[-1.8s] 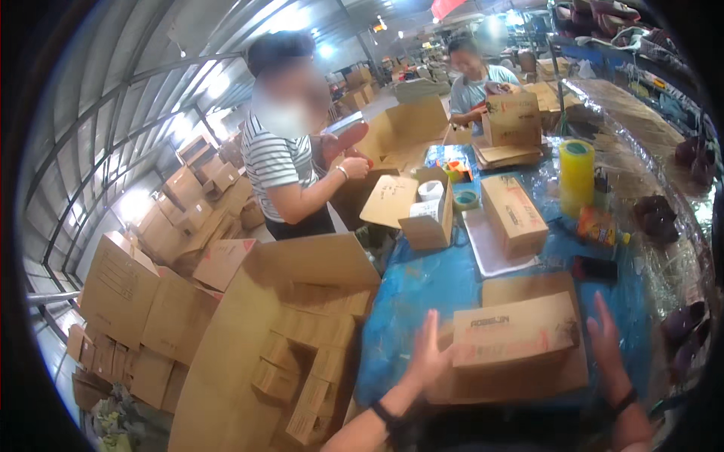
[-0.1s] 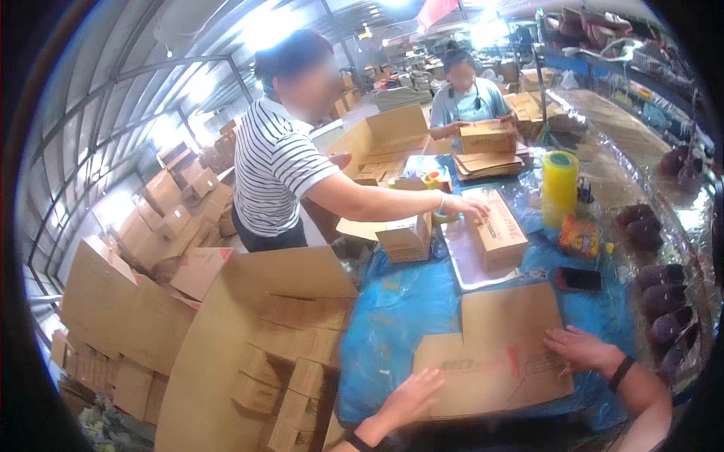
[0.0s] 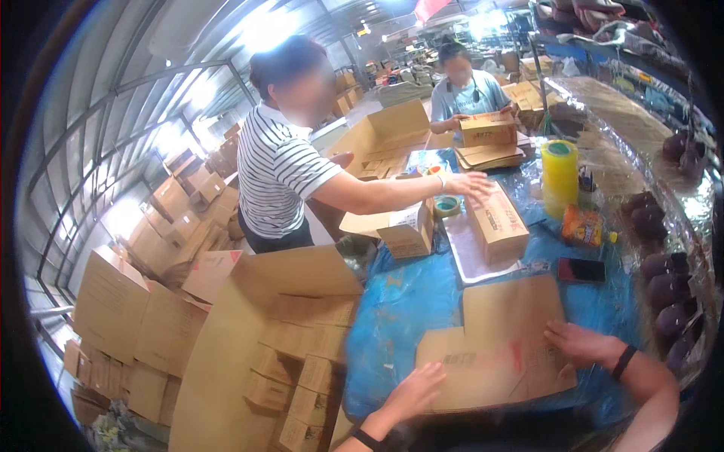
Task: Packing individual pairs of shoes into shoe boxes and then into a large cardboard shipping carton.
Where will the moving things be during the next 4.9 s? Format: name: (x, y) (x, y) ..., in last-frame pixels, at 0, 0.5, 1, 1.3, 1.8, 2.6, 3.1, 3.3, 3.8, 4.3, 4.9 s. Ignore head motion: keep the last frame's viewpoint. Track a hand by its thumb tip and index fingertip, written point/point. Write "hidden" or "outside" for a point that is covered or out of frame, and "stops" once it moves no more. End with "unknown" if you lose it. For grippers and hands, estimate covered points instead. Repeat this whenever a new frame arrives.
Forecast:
brown printed folding shoe box: (500, 350) (490, 332) (489, 353) (484, 355) (479, 326) (461, 322) stops
brown printed shoe box: (489, 130) (489, 130) (489, 130) (489, 130) (489, 130) (488, 201) (472, 198) (429, 183) (226, 380) (274, 378) hidden
left hand: (438, 394)/(445, 373) (412, 410)/(394, 344) (410, 343)/(412, 324) (430, 349)/(425, 322) (451, 360)/(444, 323) (374, 336)/(373, 328) (294, 359)/(289, 347) (278, 322)/(274, 293) (234, 394)/(186, 362) (299, 372)/(279, 359) (296, 426)/(274, 414)
right hand: (559, 378)/(547, 334) (584, 329)/(583, 335) (497, 352)/(501, 347) (536, 326)/(535, 298) (539, 352)/(541, 337) (512, 209)/(505, 161) (501, 212)/(480, 178) (489, 185)/(448, 148) (389, 355)/(362, 314) (528, 304)/(521, 286) (519, 243)/(504, 205)

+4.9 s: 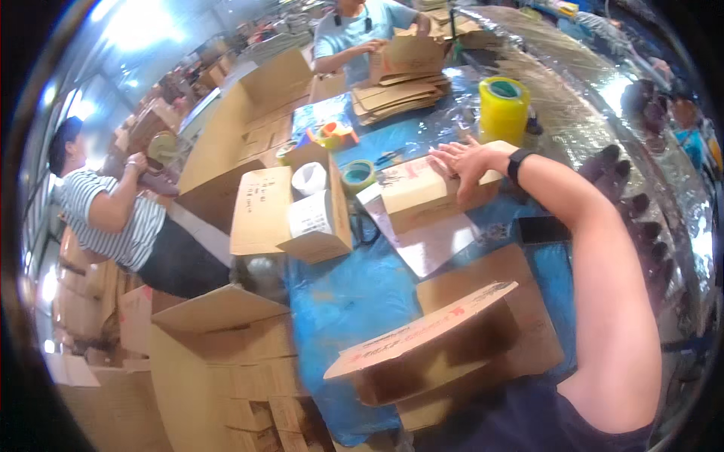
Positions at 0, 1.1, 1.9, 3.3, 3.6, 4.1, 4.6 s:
closed brown printed shoe box: (436, 190) outside outside outside outside outside (248, 451)
right hand: (463, 201)/(432, 153) outside outside/(367, 438) outside outside outside outside

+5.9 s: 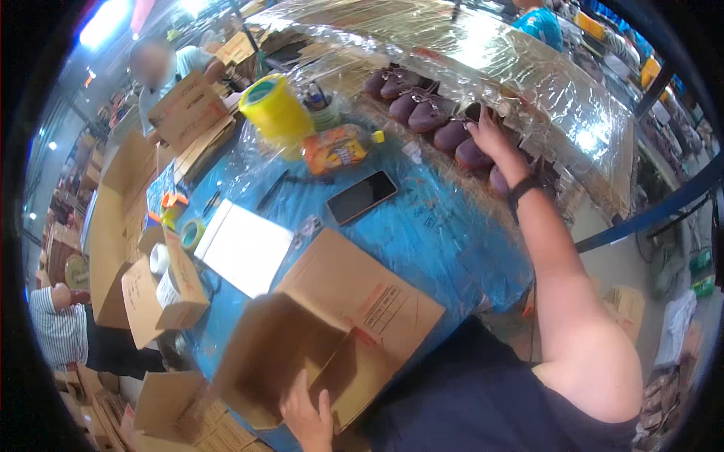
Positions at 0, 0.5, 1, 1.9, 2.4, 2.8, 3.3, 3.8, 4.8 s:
brown printed folding shoe box: (296, 364) (279, 372) (271, 349) (282, 375) (279, 363) (291, 360) (313, 365) (311, 369) outside
purple shoe with orange sole: (387, 82) (387, 82) (423, 192) (295, 376) (296, 382) (296, 382) hidden hidden hidden
purple shoe with orange sole: (407, 87) (407, 87) (443, 174) (414, 417) (327, 381) (329, 374) hidden hidden hidden
left hand: (327, 394)/(305, 376) (323, 393)/(305, 380) (313, 383)/(304, 375) (303, 398)/(290, 385) (306, 427)/(280, 414) (275, 403)/(249, 391) (306, 404)/(280, 386) (333, 424)/(317, 407) unknown
right hand: (462, 124)/(470, 108) (395, 131)/(403, 123) (454, 145)/(439, 140) (454, 354)/(419, 328) (316, 350)/(298, 336) (332, 326)/(319, 315) (347, 346)/(312, 334) (380, 346)/(352, 345) (351, 393)/(328, 394)

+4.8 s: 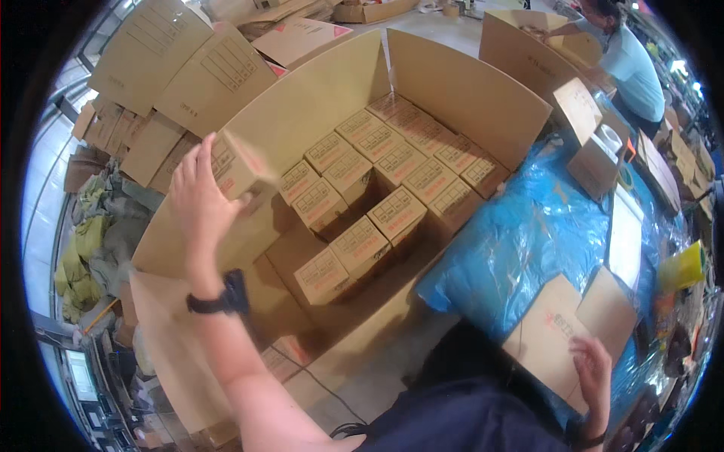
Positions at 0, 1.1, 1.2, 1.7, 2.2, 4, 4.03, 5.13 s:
brown printed folding shoe box: (566, 333) (575, 341) (578, 342) (593, 345) (591, 348) (626, 326) stops
pair of purple shoes with orange soles: (648, 414) (648, 414) (648, 414) (648, 414) (648, 414) (633, 405) (635, 403) (585, 318)
left hand: (247, 194)/(219, 140) (509, 335)/(526, 321) (509, 334)/(527, 322) (535, 292)/(552, 276) (563, 305)/(588, 262) (610, 423)/(621, 390) (611, 422)/(622, 388) (554, 261)/(553, 238)
right hand: (577, 364)/(577, 344) (564, 390)/(590, 354) (565, 386)/(583, 366) (633, 390)/(647, 374) (633, 356)/(644, 341) (613, 432)/(626, 409) (619, 432)/(632, 407) (628, 337)/(642, 318)

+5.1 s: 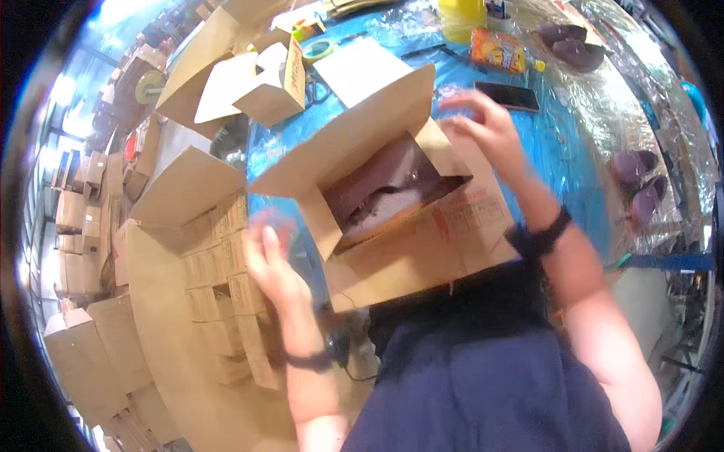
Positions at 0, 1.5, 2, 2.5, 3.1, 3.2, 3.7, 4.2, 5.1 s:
brown printed folding shoe box: (362, 175) (189, 427) (218, 349) hidden hidden hidden hidden hidden hidden
brown printed folding shoe box: (436, 243) (436, 243) (436, 243) (415, 217) (393, 209) (401, 209) (416, 225) (356, 184) (351, 192)
pair of purple shoes with orange soles: hidden hidden hidden (629, 133) (629, 133) (629, 133) (629, 133) (622, 133) (518, 194)
left hand: (274, 229)/(265, 212) (217, 424)/(175, 429) (235, 357)/(218, 351) (365, 296)/(356, 270) (266, 247)/(262, 219) (343, 241)/(292, 199) (360, 246)/(334, 190) (358, 243)/(350, 239) (494, 266)/(467, 213)
right hand: (453, 130)/(441, 98) (410, 254)/(391, 243) (499, 215)/(479, 200) (495, 239)/(487, 222) (422, 202)/(410, 188) (421, 213)/(408, 206) (456, 176)/(438, 141) (609, 106)/(618, 109) (526, 206)/(487, 196)

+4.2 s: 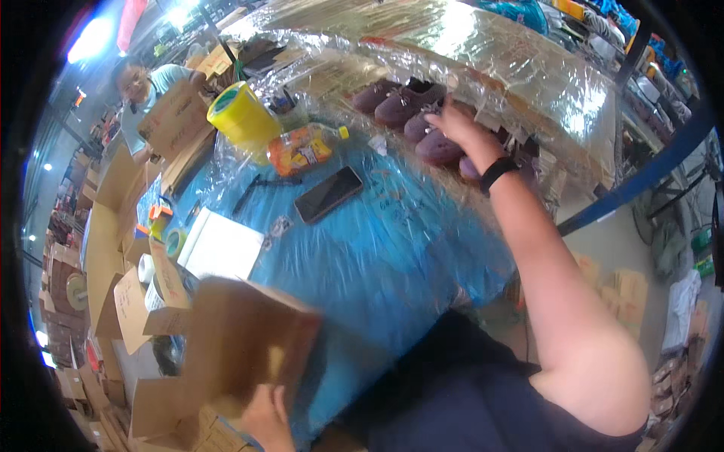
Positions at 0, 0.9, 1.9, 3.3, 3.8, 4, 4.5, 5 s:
brown printed folding shoe box: (249, 350) (229, 382) (245, 347) (275, 351) outside outside hidden hidden
pair of purple shoes with orange soles: (439, 136) (325, 328) (272, 357) hidden hidden hidden hidden hidden
left hand: (278, 392)/(271, 392) (349, 387)/(314, 350) (228, 411)/(216, 397) (273, 389)/(246, 379) outside outside outside (194, 397)/(194, 372)
right hand: (417, 115)/(434, 103) (359, 313)/(325, 322) (268, 293)/(233, 276) (323, 292)/(307, 274) (330, 400)/(313, 397) (358, 394)/(343, 390) (365, 376)/(356, 369) (296, 410)/(289, 402)

